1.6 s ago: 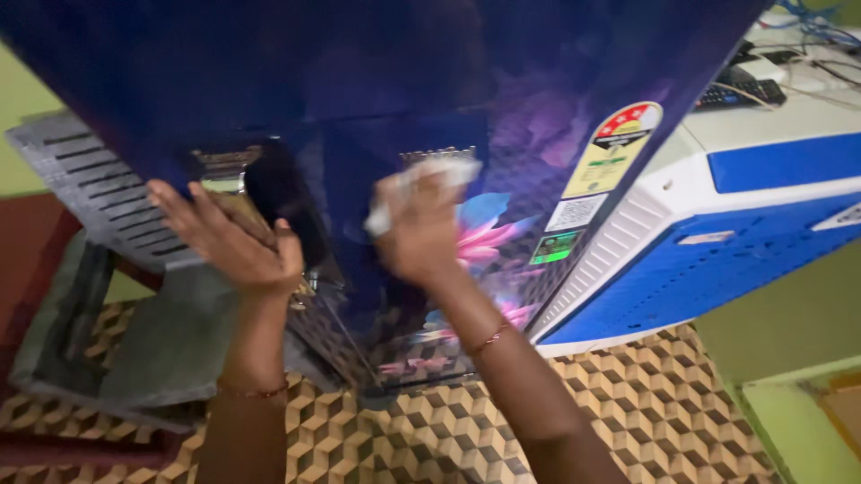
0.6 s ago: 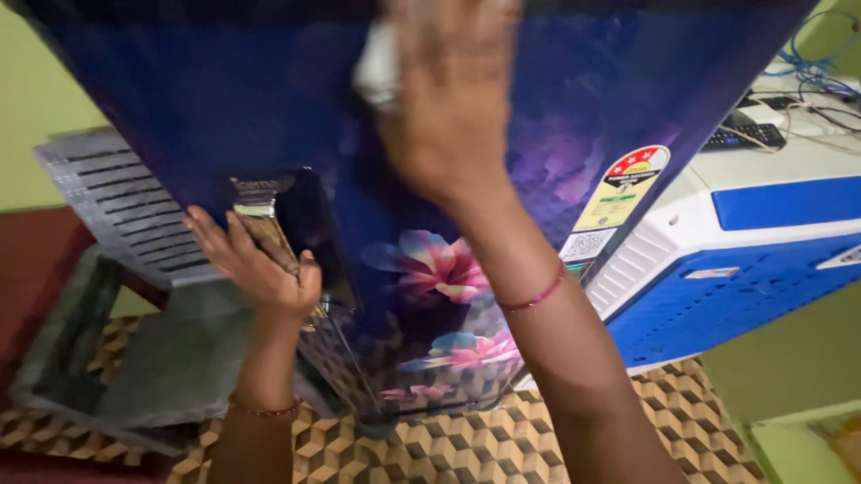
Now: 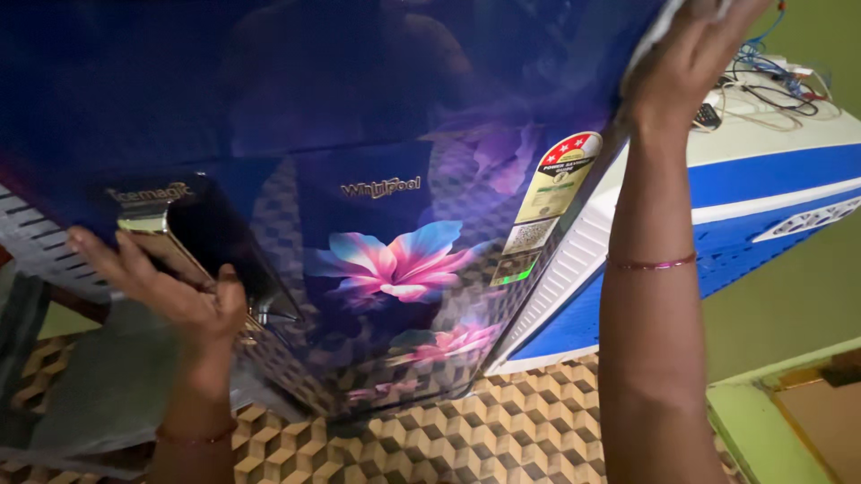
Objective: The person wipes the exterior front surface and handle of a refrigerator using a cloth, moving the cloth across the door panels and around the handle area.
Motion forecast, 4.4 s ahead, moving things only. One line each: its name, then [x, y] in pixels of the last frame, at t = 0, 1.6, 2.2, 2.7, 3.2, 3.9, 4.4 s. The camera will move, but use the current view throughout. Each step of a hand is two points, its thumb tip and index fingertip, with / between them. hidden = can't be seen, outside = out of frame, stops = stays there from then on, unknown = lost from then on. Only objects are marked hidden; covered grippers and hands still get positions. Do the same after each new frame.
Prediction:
white patterned cloth: [654, 38] outside [124, 272] outside [178, 309] [249, 347] [322, 329]
left hand: [228, 267]/[120, 233] [249, 303]/[181, 278] [110, 411]/[28, 344] [6, 227]/outside [196, 314]/[139, 289] [285, 343]/[220, 343] [363, 335]/[321, 325]
right hand: outside outside [124, 328]/[63, 298] [261, 219]/[252, 196] [295, 219]/[290, 192] [299, 227]/[298, 208] [292, 244]/[271, 236]

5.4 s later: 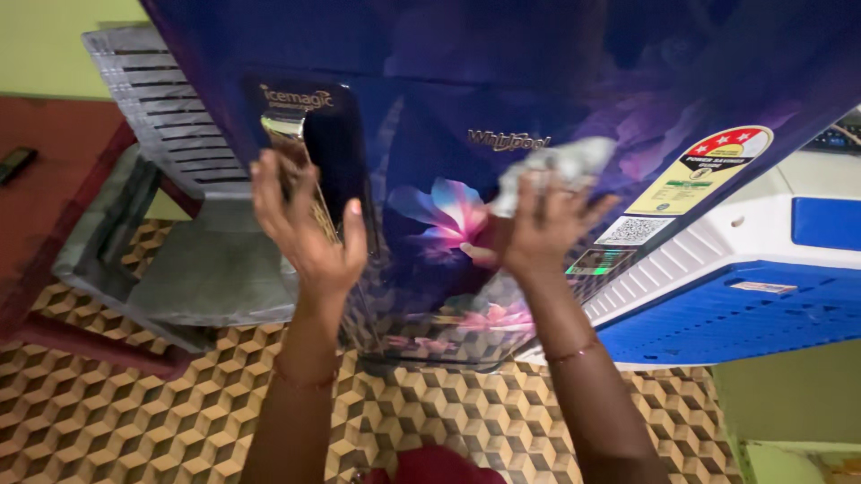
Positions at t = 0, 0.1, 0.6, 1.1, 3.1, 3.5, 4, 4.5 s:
white patterned cloth: [556, 168] [616, 185] [528, 193] [463, 221] [760, 97] [556, 62] [405, 95] [480, 150]
left hand: [354, 203]/[313, 168] [347, 193]/[295, 163] [327, 191]/[279, 165] [330, 208]/[293, 181] [387, 71]/[347, 20] [375, 71]/[340, 40] [427, 251]/[409, 219] [431, 249]/[414, 217]
right hand: [500, 212]/[532, 172] [543, 220]/[598, 184] [473, 220]/[500, 189] [442, 257]/[445, 226] [688, 125]/[782, 86] [526, 80]/[588, 28] [393, 154]/[385, 120] [476, 187]/[458, 170]

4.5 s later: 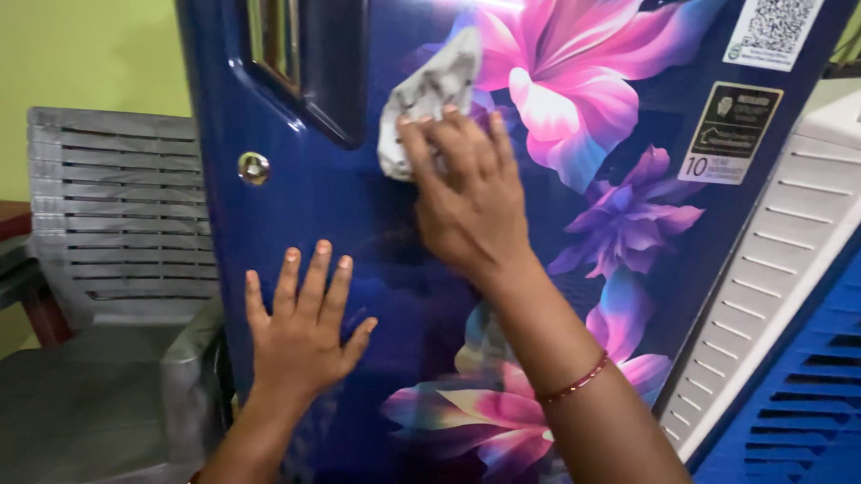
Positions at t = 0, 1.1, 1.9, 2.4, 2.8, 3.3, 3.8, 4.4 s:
white patterned cloth: [430, 97] [548, 111] [190, 166] [259, 221] [402, 169] [748, 191] [518, 241] [490, 277]
left hand: [372, 315]/[345, 258] [340, 345]/[314, 302] [335, 384]/[331, 351] [337, 385]/[325, 368] [345, 383]/[330, 364] [328, 379]/[288, 353] [324, 387]/[286, 351] [329, 385]/[277, 346]
right hand: [430, 173]/[403, 121] [482, 171]/[527, 113] [205, 208]/[173, 146] [272, 275]/[237, 234] [411, 205]/[405, 149] [702, 218]/[768, 185] [435, 289]/[496, 243] [471, 326]/[463, 283]

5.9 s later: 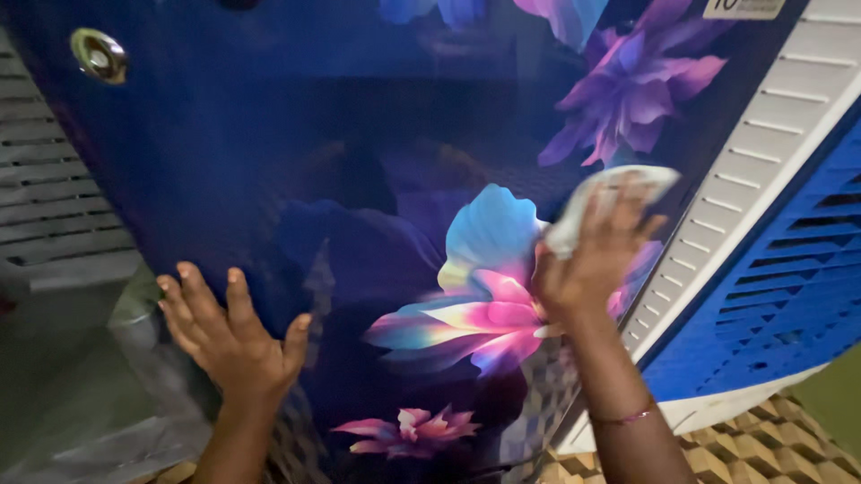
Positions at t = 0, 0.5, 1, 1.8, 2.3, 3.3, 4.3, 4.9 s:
white patterned cloth: [608, 199] [615, 253] [241, 77] [234, 165] [114, 195] [607, 167] [428, 274] [594, 291]
left hand: [303, 314]/[231, 271] [297, 308]/[232, 274] [294, 340]/[232, 314] [332, 372]/[229, 344] [308, 390]/[228, 366] [281, 369]/[221, 343] [285, 372]/[230, 344] [281, 376]/[217, 351]
right hand: [553, 239]/[600, 186] [563, 269]/[629, 234] [209, 177]/[192, 71] [266, 240]/[185, 192] [136, 273]/[74, 222] [551, 204]/[605, 144] [406, 316]/[405, 267] [559, 307]/[620, 283]

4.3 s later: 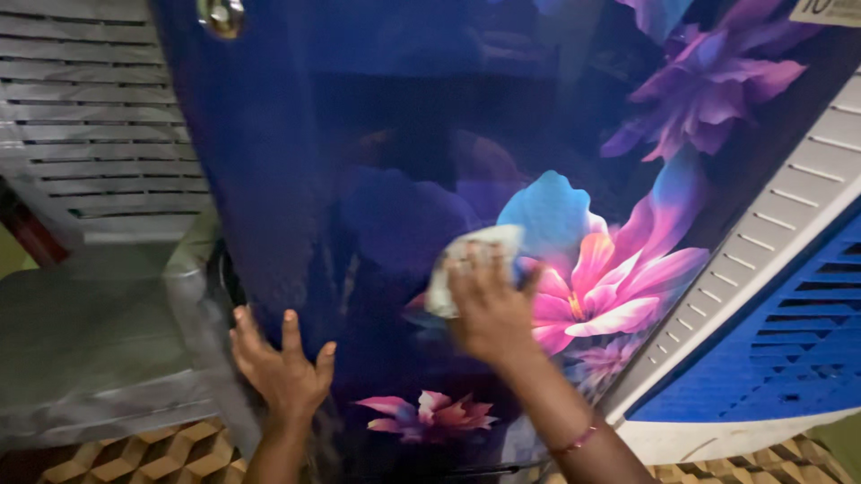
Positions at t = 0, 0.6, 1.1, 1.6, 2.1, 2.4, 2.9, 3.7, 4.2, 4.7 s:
white patterned cloth: [474, 263] [636, 297] [349, 310] [615, 307] [476, 300] [372, 338] [784, 107] [619, 341] [298, 256] [221, 262]
left hand: [329, 342]/[285, 310] [329, 345]/[276, 314] [295, 341]/[256, 310] [295, 349]/[254, 318] [294, 347]/[250, 315] [295, 347]/[252, 320] [292, 362]/[240, 334] [322, 367]/[244, 341] [307, 371]/[242, 350] [279, 382]/[231, 359]
right hand: [447, 302]/[454, 254] [600, 308]/[661, 292] [344, 339]/[322, 305] [569, 323]/[625, 299] [434, 329]/[451, 291] [364, 376]/[349, 342] [715, 133]/[809, 84] [584, 347]/[645, 331] [276, 315]/[258, 264] [216, 320]/[187, 269]

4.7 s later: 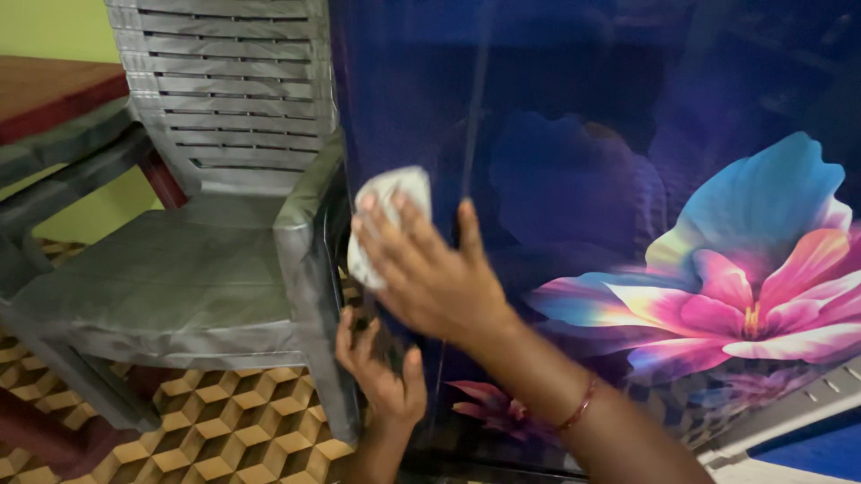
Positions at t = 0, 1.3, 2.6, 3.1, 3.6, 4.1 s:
white patterned cloth: [387, 218] [383, 359] [674, 351] [760, 392] outside [816, 412]
left hand: [415, 351]/[370, 316] [382, 362]/[362, 336] [656, 383]/[692, 344] [729, 409]/[793, 393] outside [779, 440]/[811, 416]
right hand: [372, 276]/[359, 219] [615, 309]/[670, 259] [782, 451]/[815, 382] [639, 458]/[669, 426] [662, 473]/[680, 459] outside/[721, 483]

